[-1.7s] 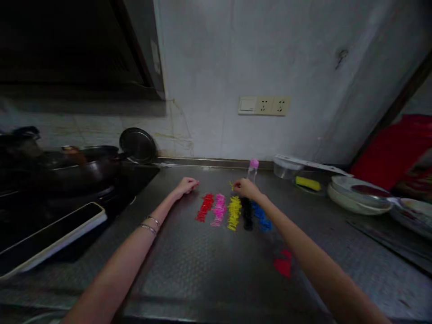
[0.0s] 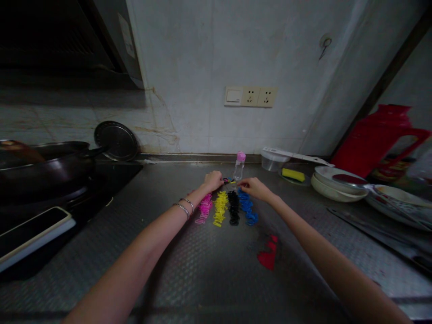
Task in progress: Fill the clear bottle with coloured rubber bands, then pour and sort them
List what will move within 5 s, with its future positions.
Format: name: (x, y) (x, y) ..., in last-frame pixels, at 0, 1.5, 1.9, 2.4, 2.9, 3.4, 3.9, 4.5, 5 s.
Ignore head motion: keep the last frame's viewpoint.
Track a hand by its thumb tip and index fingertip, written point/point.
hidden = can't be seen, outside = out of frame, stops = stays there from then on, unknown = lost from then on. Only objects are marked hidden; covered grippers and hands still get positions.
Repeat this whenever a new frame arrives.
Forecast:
left hand: (223, 182)/(221, 182) (216, 178)/(219, 178) (215, 178)/(216, 178) (217, 188)/(219, 190) (195, 175)/(198, 176) (190, 175)/(191, 176) (188, 177)/(189, 179) stops
right hand: (243, 187)/(238, 186) (231, 185)/(230, 186) (226, 191)/(222, 191) (223, 192)/(220, 193) (215, 201)/(214, 201) (215, 195)/(213, 197) (223, 193)/(221, 195) (231, 183)/(230, 182) (227, 184)/(225, 184)

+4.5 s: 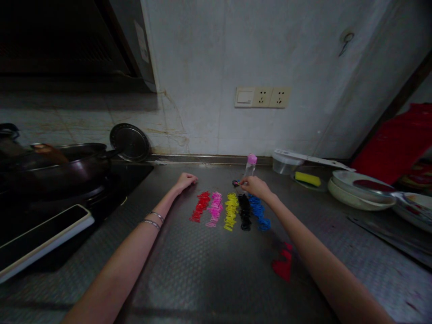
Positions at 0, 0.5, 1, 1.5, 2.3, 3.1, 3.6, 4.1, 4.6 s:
left hand: (197, 179)/(198, 180) (197, 179)/(198, 181) (200, 177)/(201, 179) (230, 184)/(232, 186) (231, 183)/(233, 184) (239, 198)/(243, 200) (232, 184)/(233, 184) (235, 184)/(237, 181) (229, 184)/(231, 184)
right hand: (242, 186)/(240, 184) (237, 186)/(236, 186) (241, 183)/(240, 186) (248, 197)/(245, 197) (244, 186)/(240, 183) (240, 186)/(240, 183) (244, 180)/(243, 180) (239, 183)/(238, 185) (239, 183)/(240, 185)

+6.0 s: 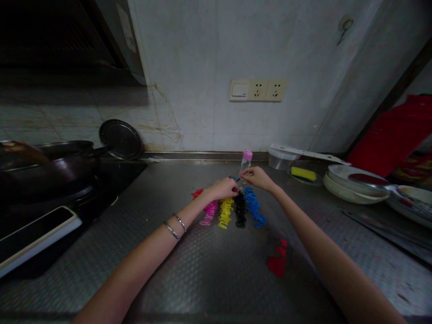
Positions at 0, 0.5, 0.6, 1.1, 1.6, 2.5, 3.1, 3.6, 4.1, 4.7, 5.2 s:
left hand: (237, 194)/(237, 195) (220, 168)/(220, 173) (217, 166)/(217, 171) (214, 167)/(214, 173) (223, 176)/(224, 177) (228, 177)/(229, 177) (236, 193)/(238, 194) (214, 169)/(216, 171) (205, 168)/(207, 169) (204, 170)/(206, 172) (226, 179)/(227, 180)
right hand: (242, 176)/(240, 178) (241, 181)/(239, 178) (240, 180)/(238, 178) (239, 179)/(238, 179) (242, 191)/(241, 193) (249, 185)/(250, 186) (241, 179)/(238, 179) (232, 181)/(234, 181) (230, 178)/(230, 178) (215, 193)/(213, 194) (250, 189)/(253, 191)

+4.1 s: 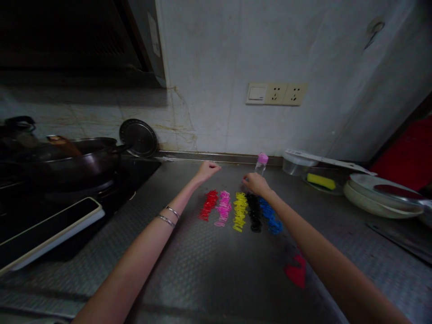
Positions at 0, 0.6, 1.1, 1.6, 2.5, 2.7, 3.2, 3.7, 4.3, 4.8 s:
small clear bottle: (260, 168) (260, 168) (260, 168) (260, 168) (260, 168) (260, 168) (259, 171) (259, 170) (239, 172) (238, 175)
pink bottle cap: (263, 158) (263, 158) (263, 158) (263, 158) (263, 158) (263, 158) (261, 159) (263, 157) (240, 159) (239, 160)
left hand: (220, 169)/(221, 170) (218, 171)/(220, 173) (240, 181)/(240, 182) (249, 182)/(250, 182) (266, 195)/(268, 193) (260, 189)/(261, 189) (223, 169)/(225, 168) (221, 170)/(223, 170) (223, 170)/(223, 167) (242, 166)/(234, 149)
right hand: (243, 180)/(243, 181) (230, 194)/(228, 195) (266, 193)/(269, 195) (290, 207)/(289, 209) (283, 185)/(282, 182) (270, 176)/(275, 164) (253, 172)/(258, 163) (254, 171)/(257, 167) (233, 175)/(236, 170) (232, 177)/(235, 170)

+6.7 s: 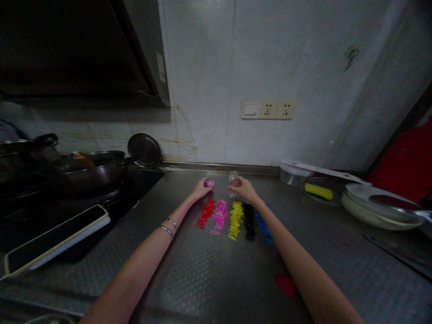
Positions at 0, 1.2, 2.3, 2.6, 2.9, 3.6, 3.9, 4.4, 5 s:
left hand: (212, 189)/(210, 179) (211, 193)/(212, 185) (206, 188)/(208, 181) (206, 188)/(208, 181) (206, 188)/(208, 181) (203, 187)/(206, 180) (196, 213)/(201, 207) unknown
right hand: (228, 188)/(232, 183) (230, 190)/(232, 183) (228, 193)/(231, 182) (225, 194)/(227, 182) (230, 193)/(232, 182) (234, 195)/(236, 177) (249, 184)/(254, 171) (261, 206)/(261, 193) (273, 207)/(267, 202)

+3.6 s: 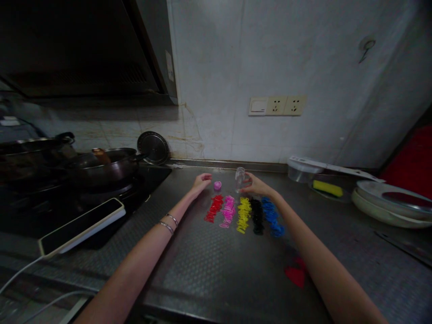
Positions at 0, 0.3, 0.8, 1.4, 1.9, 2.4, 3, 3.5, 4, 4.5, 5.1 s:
bunch of red rubber bands: (211, 215) (211, 215) (211, 214) (213, 212) (212, 211) (214, 210) (216, 205) (211, 196) (216, 179) (235, 165) (239, 167)
left hand: (211, 183)/(213, 176) (206, 207)/(210, 202) unknown
right hand: (241, 191)/(243, 173) (257, 180)/(262, 167) (269, 201)/(269, 189) (281, 203)/(275, 198) (275, 200)/(269, 195) (275, 201)/(269, 197) (269, 196)/(263, 192) (241, 187)/(246, 174) (237, 189)/(240, 180) stops

